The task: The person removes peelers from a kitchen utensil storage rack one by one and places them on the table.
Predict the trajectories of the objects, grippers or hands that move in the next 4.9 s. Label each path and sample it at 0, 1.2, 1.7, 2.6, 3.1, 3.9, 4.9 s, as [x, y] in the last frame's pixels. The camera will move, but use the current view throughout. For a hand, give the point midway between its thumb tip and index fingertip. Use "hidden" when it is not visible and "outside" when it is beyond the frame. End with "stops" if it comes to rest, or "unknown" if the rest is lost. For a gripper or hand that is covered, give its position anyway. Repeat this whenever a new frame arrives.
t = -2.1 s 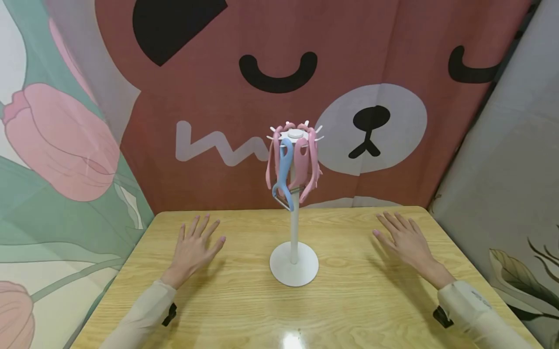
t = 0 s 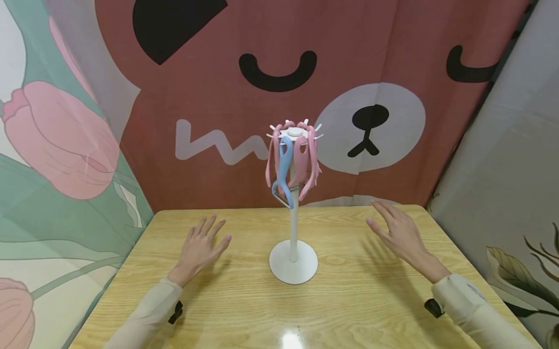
left hand: [229, 230] [233, 229] [235, 229] [238, 227] [241, 227] [248, 227] [257, 228]
right hand: [373, 212] [372, 204] [368, 203] [365, 199] [360, 195] [354, 193] [354, 187]

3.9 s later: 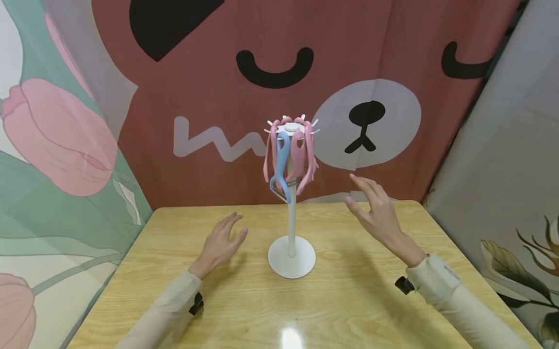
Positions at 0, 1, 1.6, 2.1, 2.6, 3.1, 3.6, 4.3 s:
left hand: [246, 223] [255, 224] [263, 225] [266, 226] [272, 224] [277, 223] [278, 223] [287, 221]
right hand: [351, 188] [351, 182] [347, 177] [339, 173] [335, 167] [327, 163] [322, 162] [314, 160]

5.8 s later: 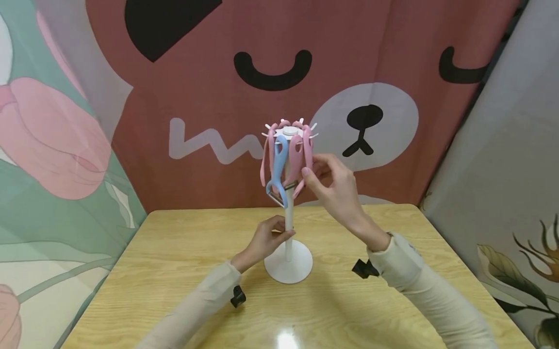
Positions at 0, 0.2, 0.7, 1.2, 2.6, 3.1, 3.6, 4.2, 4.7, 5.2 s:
pink peeler: [308, 163] [309, 163] [312, 162] [315, 160] [325, 163] [331, 176] [329, 187] [330, 193] [332, 198] [330, 204]
right hand: [308, 168] [309, 167] [312, 166] [315, 163] [326, 168] [332, 183] [330, 193] [332, 199] [334, 202] [332, 207]

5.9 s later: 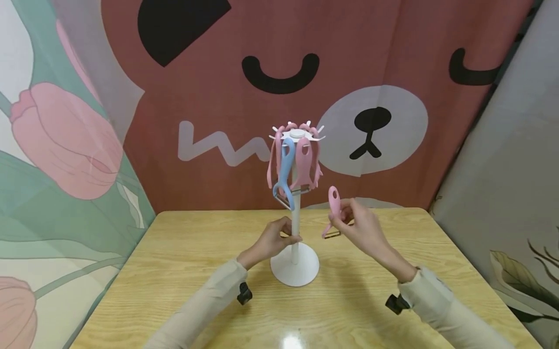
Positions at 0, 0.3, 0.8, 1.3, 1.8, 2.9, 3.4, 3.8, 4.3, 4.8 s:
pink peeler: [335, 211] [334, 216] [335, 221] [333, 226] [331, 232] [332, 244] [332, 248] [331, 252] [330, 256] [330, 258]
right hand: [337, 213] [336, 218] [335, 221] [335, 226] [333, 233] [334, 245] [335, 249] [334, 253] [332, 257] [332, 261]

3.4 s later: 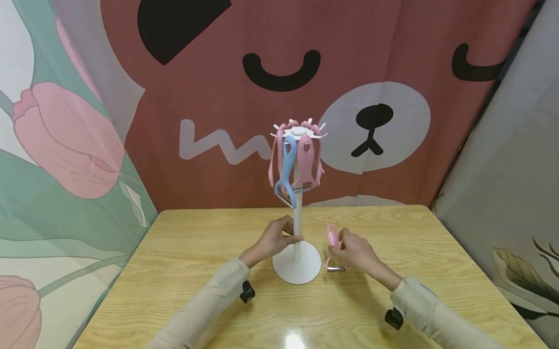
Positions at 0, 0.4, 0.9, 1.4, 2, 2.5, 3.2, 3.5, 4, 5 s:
pink peeler: [334, 246] [333, 250] [332, 254] [332, 256] stops
right hand: [337, 247] [336, 251] [334, 255] [334, 259] [335, 260] [334, 260] [334, 258] [335, 255] [337, 251] [337, 241]

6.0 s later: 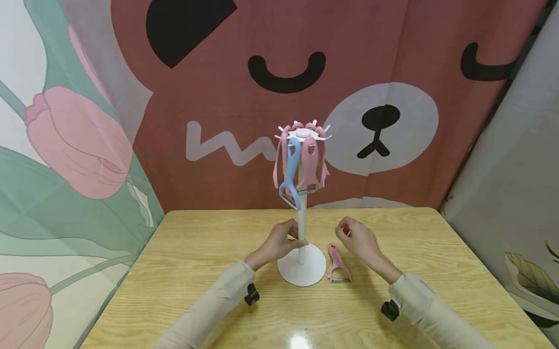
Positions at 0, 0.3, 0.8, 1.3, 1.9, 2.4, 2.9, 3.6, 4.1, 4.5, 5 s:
right hand: [339, 230] [341, 224] [341, 216] [340, 208] [340, 196] [342, 183] [341, 172] [335, 163] [331, 161] stops

